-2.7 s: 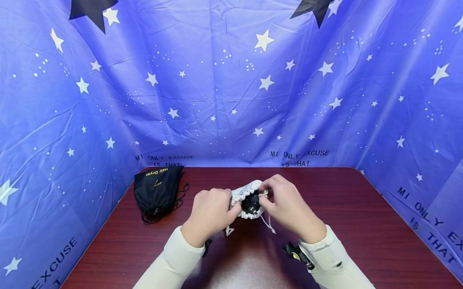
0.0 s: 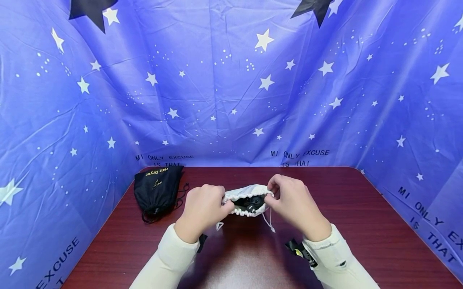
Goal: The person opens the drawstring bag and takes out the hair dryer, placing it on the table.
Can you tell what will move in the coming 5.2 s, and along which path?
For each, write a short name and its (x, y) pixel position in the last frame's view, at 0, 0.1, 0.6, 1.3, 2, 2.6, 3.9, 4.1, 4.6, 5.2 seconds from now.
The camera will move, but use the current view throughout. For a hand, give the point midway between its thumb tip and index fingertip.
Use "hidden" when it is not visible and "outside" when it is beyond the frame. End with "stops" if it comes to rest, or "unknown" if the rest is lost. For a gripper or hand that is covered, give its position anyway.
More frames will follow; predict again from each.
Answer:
white drawstring bag: (246, 197) (246, 197) (246, 197) (246, 198) (246, 198) (247, 197) (249, 197) (251, 197) (255, 200) (254, 200)
dark hair dryer: (252, 203) (253, 203) (253, 203) (254, 204) (255, 204) (257, 204) (261, 202) (262, 202) (268, 210) (270, 212)
left hand: (227, 206) (227, 206) (226, 205) (225, 205) (224, 204) (223, 204) (226, 204) (228, 206) (235, 213) (238, 217)

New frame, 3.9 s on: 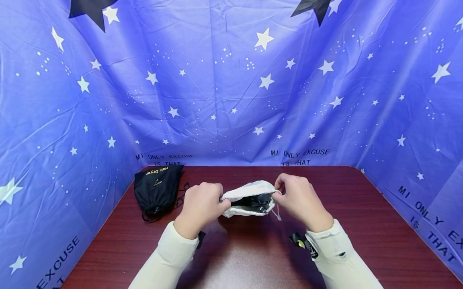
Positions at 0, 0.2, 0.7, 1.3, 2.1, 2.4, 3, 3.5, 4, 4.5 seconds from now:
white drawstring bag: (249, 196) (251, 196) (255, 200) (254, 199) (247, 200) (247, 201) (247, 203) stops
dark hair dryer: (260, 201) (262, 202) (268, 209) (270, 211) (270, 215) (271, 218) (272, 220) stops
left hand: (226, 204) (228, 205) (234, 212) (238, 216) (242, 221) (244, 225) (245, 232) (247, 235) (228, 212) (220, 191)
right hand: (284, 193) (286, 192) (293, 198) (294, 201) (291, 202) (292, 206) (291, 209) (293, 213) (292, 219) (287, 225)

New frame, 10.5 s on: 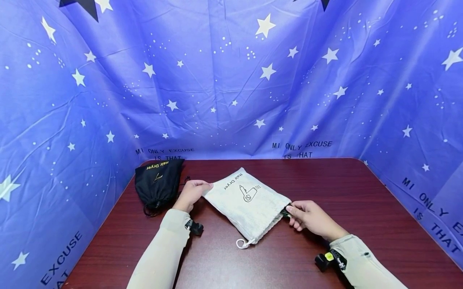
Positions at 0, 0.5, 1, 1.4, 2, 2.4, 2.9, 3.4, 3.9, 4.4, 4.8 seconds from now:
right hand: (294, 214) (296, 215) (299, 215) (299, 215) (301, 215) (302, 215) (303, 215) (305, 215) (307, 215) (309, 216) (311, 217)

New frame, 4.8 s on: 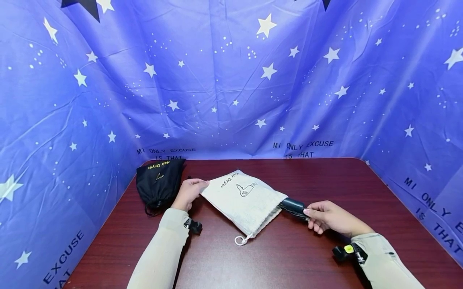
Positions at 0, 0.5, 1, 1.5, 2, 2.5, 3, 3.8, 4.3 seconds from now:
right hand: (312, 217) (313, 219) (311, 221) (310, 220) (297, 211) (292, 213) (293, 211) stops

